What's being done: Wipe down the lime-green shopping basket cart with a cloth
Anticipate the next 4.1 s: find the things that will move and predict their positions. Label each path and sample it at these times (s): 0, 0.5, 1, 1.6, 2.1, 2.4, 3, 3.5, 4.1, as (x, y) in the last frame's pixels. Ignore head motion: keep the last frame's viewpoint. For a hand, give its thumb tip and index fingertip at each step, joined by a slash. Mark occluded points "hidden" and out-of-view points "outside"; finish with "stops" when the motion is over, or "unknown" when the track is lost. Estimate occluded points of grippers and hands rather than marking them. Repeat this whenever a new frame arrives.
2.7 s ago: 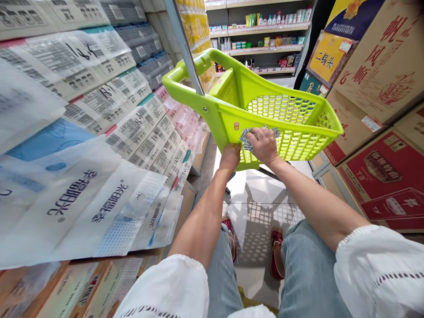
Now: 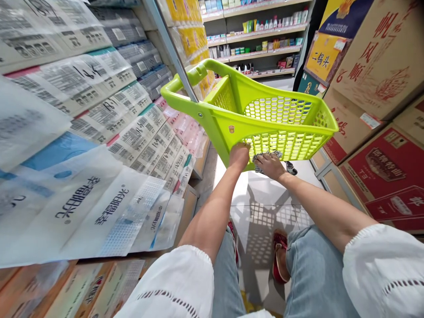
grey-and-white patterned cloth: (266, 160) (266, 138) (257, 155) (240, 150) (235, 155) (236, 150) (249, 141) (255, 162) (250, 149)
lime-green shopping basket cart: (262, 119) (257, 118) (249, 119) (234, 124) (225, 125) (224, 124) stops
left hand: (246, 150)/(249, 149) (246, 149)/(248, 150) (238, 153)/(240, 152) (225, 154)/(227, 156) (218, 156)/(220, 157) (217, 156)/(218, 157) (230, 152)/(233, 149) (232, 149)/(235, 152) (232, 149)/(234, 151)
right hand: (260, 163)/(255, 161) (260, 143)/(254, 137) (251, 159)/(246, 155) (232, 154)/(228, 150) (229, 158)/(224, 154) (230, 155)/(225, 152) (242, 145)/(237, 138) (248, 166)/(244, 165) (243, 154)/(238, 151)

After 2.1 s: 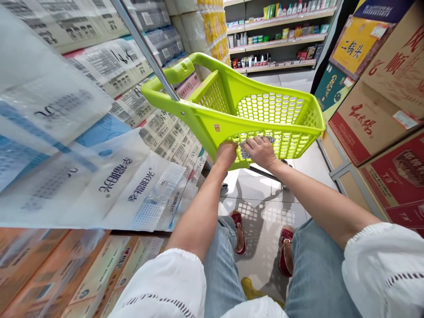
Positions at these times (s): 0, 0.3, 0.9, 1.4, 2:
grey-and-white patterned cloth: (255, 146) (256, 141) (272, 132) (272, 155) (270, 141)
left hand: (237, 146)/(237, 148) (236, 146)/(235, 148) (249, 143)/(252, 140) (252, 140)/(254, 143) (252, 139)/(253, 142)
right hand: (248, 148)/(243, 145) (250, 146)/(244, 142) (265, 136)/(259, 129) (265, 158)/(260, 157) (263, 146)/(258, 143)

